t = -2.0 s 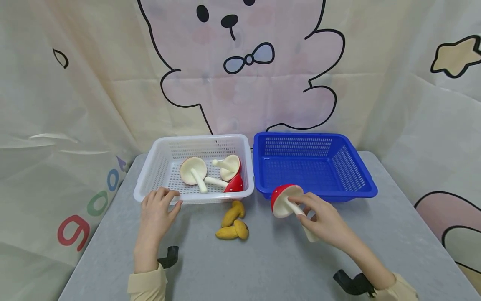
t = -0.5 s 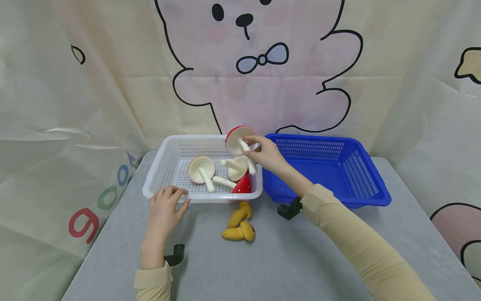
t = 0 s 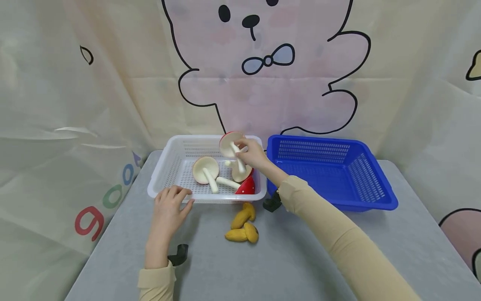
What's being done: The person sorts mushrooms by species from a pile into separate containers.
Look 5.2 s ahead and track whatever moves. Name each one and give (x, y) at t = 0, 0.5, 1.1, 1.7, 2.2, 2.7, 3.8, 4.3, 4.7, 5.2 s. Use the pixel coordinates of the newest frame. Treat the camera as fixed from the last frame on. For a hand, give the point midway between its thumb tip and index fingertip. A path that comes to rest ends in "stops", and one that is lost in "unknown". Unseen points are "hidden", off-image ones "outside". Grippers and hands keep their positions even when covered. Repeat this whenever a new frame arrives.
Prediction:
red-capped mushroom with white stem: (234, 148) (224, 167) (230, 162) stops
left hand: (195, 199) (195, 199) (195, 199) (195, 199) (197, 198) (201, 201) (237, 214) (252, 226) (257, 234) (257, 237)
right hand: (238, 148) (233, 151) (238, 151) (254, 155) (272, 160) (299, 175) (342, 203) (353, 205) (357, 205) (359, 206)

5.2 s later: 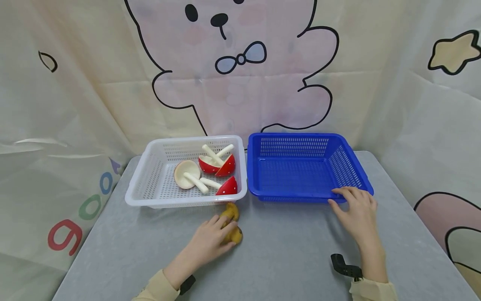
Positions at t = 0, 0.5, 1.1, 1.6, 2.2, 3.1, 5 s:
yellow-brown mushroom: (229, 236) (229, 234) (231, 233) (244, 225) (265, 214) (288, 189) (285, 182)
left hand: (240, 236) (239, 237) (238, 234) (249, 227) (269, 216) (291, 194) (304, 172)

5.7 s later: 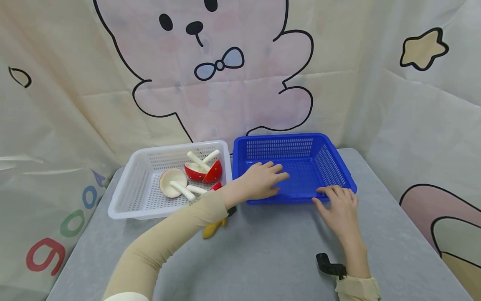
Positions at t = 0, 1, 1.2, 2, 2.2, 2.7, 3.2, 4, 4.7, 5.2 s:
yellow-brown mushroom: (213, 227) (213, 227) (213, 227) (213, 227) (215, 221) (215, 221) (221, 220) (242, 210) (251, 177) (263, 168)
left hand: (289, 183) (256, 207) (247, 211) (220, 221) (219, 223) (218, 225) (224, 226) (244, 217) (252, 182) (264, 171)

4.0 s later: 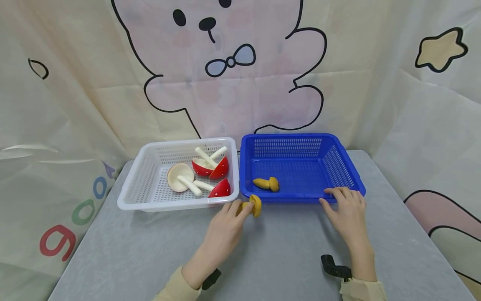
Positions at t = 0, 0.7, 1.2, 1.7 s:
yellow-brown mushroom: (250, 207) (260, 174) (272, 166) (276, 165)
left hand: (250, 214) (260, 180) (272, 169) (277, 166)

